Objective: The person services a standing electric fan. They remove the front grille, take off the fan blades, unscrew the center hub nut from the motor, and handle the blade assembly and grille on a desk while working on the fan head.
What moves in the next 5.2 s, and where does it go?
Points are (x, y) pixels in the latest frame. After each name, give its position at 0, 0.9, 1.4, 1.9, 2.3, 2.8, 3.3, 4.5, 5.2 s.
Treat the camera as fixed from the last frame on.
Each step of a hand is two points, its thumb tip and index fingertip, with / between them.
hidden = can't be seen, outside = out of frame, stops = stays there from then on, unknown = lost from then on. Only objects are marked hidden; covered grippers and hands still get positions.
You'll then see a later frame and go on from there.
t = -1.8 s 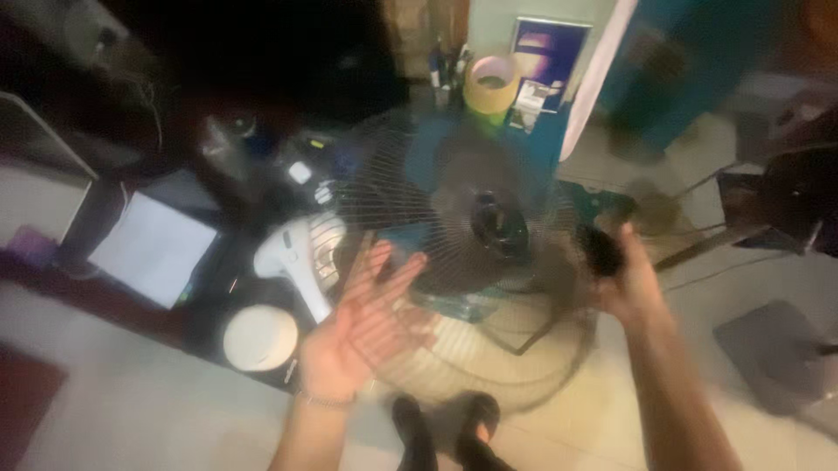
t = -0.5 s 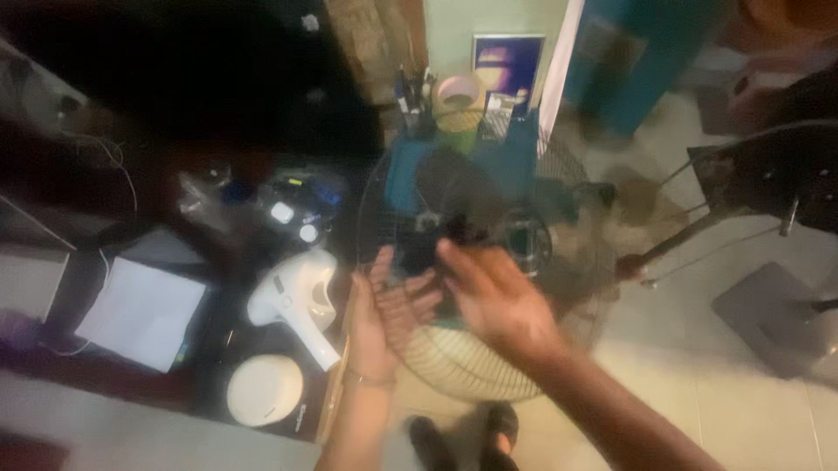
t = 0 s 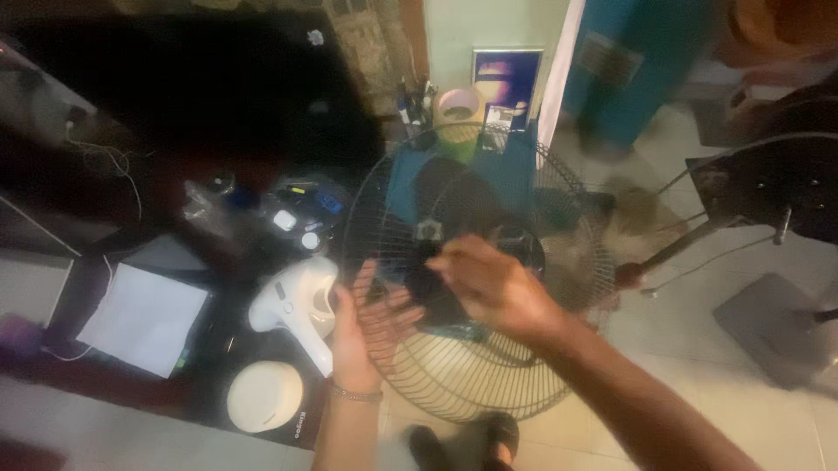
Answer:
round wire fan grille: (482, 268) (436, 267) (404, 281) (337, 241) (324, 258) (333, 253) (316, 271) (259, 253) (242, 244)
small black cleaning cloth: (426, 275) (393, 256) (387, 239) (436, 223) (385, 231) (367, 238) (302, 247) (176, 361) (173, 255)
left hand: (334, 289)/(373, 263) (279, 294)/(315, 271) (242, 311)/(288, 286) (182, 317)/(224, 291) (137, 305)/(193, 279) (171, 295)/(223, 276) (157, 279)/(209, 261) (35, 297)/(98, 270) (42, 284)/(82, 260)
right hand: (451, 275)/(442, 262) (453, 278)/(442, 277) (395, 246)/(401, 240) (454, 230)/(451, 228) (396, 218)/(390, 215) (395, 224)/(394, 215) (321, 253)/(317, 244) (214, 361)/(201, 345) (212, 298)/(198, 263)

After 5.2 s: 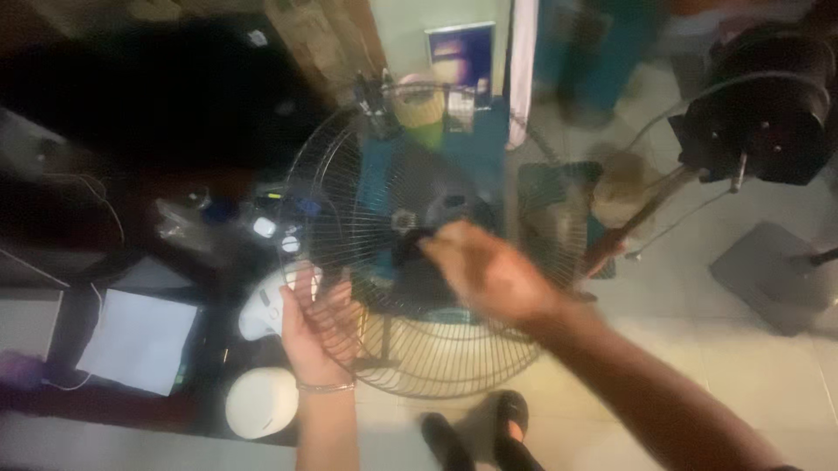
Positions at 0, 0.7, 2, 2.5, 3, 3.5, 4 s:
round wire fan grille: (436, 235) (431, 248) (417, 247) (409, 235) (400, 238) (398, 229) (402, 226)
small black cleaning cloth: (411, 249) (553, 150) (400, 204) (410, 246) (409, 241) (438, 244) (438, 208)
left hand: (279, 289)/(311, 264) (257, 280)/(288, 264) (341, 252)/(329, 267) (332, 238)/(323, 246) (325, 238)/(318, 244) (320, 232)/(314, 237) (326, 228)/(311, 235)
right hand: (455, 282)/(432, 254) (584, 141)/(566, 149) (435, 211)/(429, 198) (434, 259)/(429, 244) (445, 260)/(423, 254) (454, 251)/(449, 227) (451, 227)/(445, 204)

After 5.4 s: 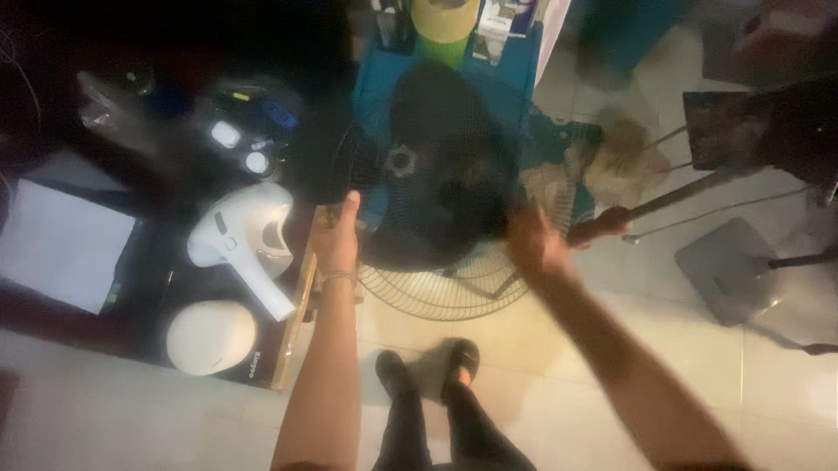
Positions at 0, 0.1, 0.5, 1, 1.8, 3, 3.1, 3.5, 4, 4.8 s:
round wire fan grille: (454, 199) (451, 195) (451, 194) (447, 196) (438, 186) (426, 190) (426, 187) (419, 184) (427, 185) (402, 166)
small black cleaning cloth: (500, 209) (480, 242) (521, 217) (412, 73) (525, 229) (521, 201) (551, 188) (552, 170) (533, 141) (478, 101)
left hand: (355, 195)/(341, 187) (352, 195)/(343, 195) (350, 191)/(343, 208) (352, 192)/(347, 204) (326, 186)/(316, 190) (304, 190)/(312, 231) (302, 187)/(314, 220) (295, 184)/(305, 217) (303, 185)/(312, 218) (284, 163)/(293, 179)
right hand: (499, 233)/(503, 203) (506, 257)/(484, 238) (527, 218)/(523, 201) (407, 78)/(416, 72) (541, 243)/(531, 236) (542, 209)/(537, 192) (555, 202)/(551, 182) (561, 172)/(564, 161) (542, 152)/(542, 143) (497, 100)/(498, 99)

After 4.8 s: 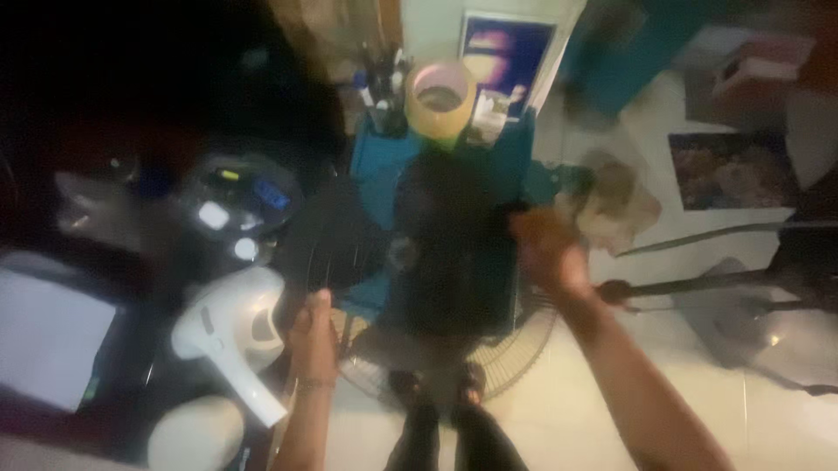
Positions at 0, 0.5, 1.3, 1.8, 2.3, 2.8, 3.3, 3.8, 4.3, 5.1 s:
round wire fan grille: (439, 288) (446, 275) (454, 282) (470, 282) (493, 391) outside outside outside outside outside
small black cleaning cloth: (511, 217) (474, 185) (511, 195) (559, 204) (614, 314) outside outside outside outside outside
left hand: (323, 295)/(329, 305) (328, 282)/(335, 305) (336, 284)/(340, 302) (342, 287)/(352, 312) outside/(394, 453) outside outside outside/(495, 439) outside/(471, 429) outside/(484, 423)
right hand: (531, 220)/(530, 216) (492, 186)/(487, 178) (518, 187)/(516, 185) (566, 192)/(561, 192) (597, 325)/(594, 307) outside outside outside outside outside/(593, 469)

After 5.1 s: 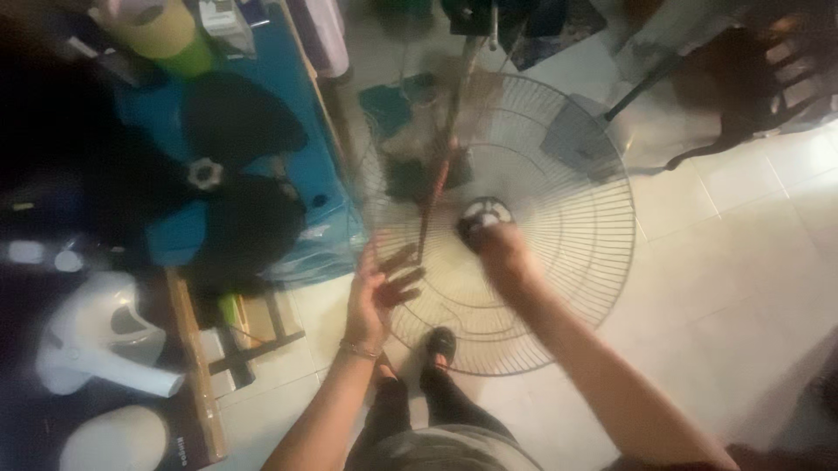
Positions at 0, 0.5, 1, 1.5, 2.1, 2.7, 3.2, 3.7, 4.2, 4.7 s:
round wire fan grille: (490, 225) (474, 233) (445, 271) (433, 283) (446, 284) (403, 255) (453, 211) (459, 108) (465, 44) (461, 25)
small black cleaning cloth: (474, 230) (493, 328) (302, 173) (240, 172) (240, 172) (240, 172) hidden hidden hidden hidden
left hand: (378, 275)/(381, 235) (367, 275)/(365, 240) (359, 304)/(361, 277) (345, 316)/(349, 289) (284, 289)/(318, 240) (329, 216)/(344, 177) (295, 170)/(291, 130) (266, 73)/(270, 55) outside outside
right hand: (493, 251)/(481, 232) (502, 334)/(476, 334) (342, 194)/(337, 175) (323, 172)/(320, 136) (596, 299)/(593, 295) (547, 272)/(626, 248) (615, 194)/(607, 190) (627, 124)/(623, 111) (609, 90)/(608, 76) (612, 54)/(614, 41)

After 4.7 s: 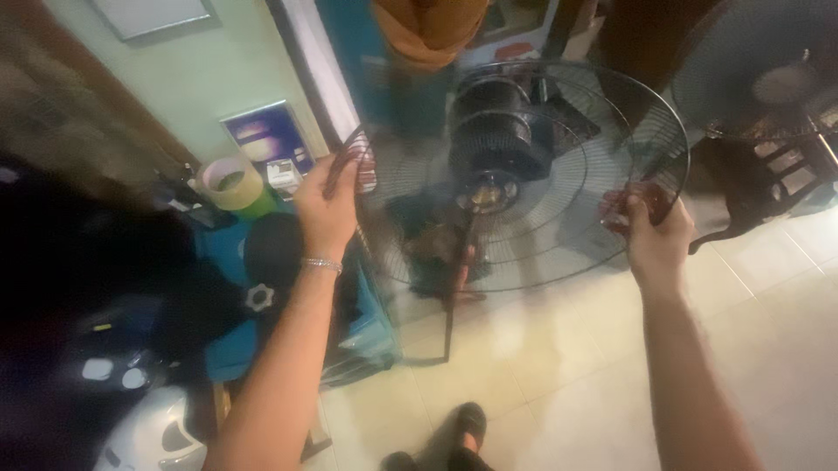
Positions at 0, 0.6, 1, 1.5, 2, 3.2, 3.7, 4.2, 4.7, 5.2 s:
round wire fan grille: (508, 186) (506, 160) (494, 148) (497, 144) (494, 143) (493, 147) (472, 155) (469, 160) stops
left hand: (353, 165)/(351, 152) (347, 178)/(341, 163) (345, 172)/(334, 155) (350, 167)/(341, 148) (350, 169)/(339, 150) (380, 78)/(406, 84) (434, 90)/(452, 66) (441, 120)/(458, 76) (444, 139)/(464, 81) (443, 141)/(463, 77)
right hand: (635, 196)/(634, 186) (650, 145)/(645, 136) (644, 120)/(638, 112) (645, 113)/(640, 101) (641, 113)/(635, 102) (642, 119)/(643, 105) (624, 128)/(628, 112) (622, 135)/(626, 121) (619, 140)/(627, 133) (586, 150)/(639, 161)

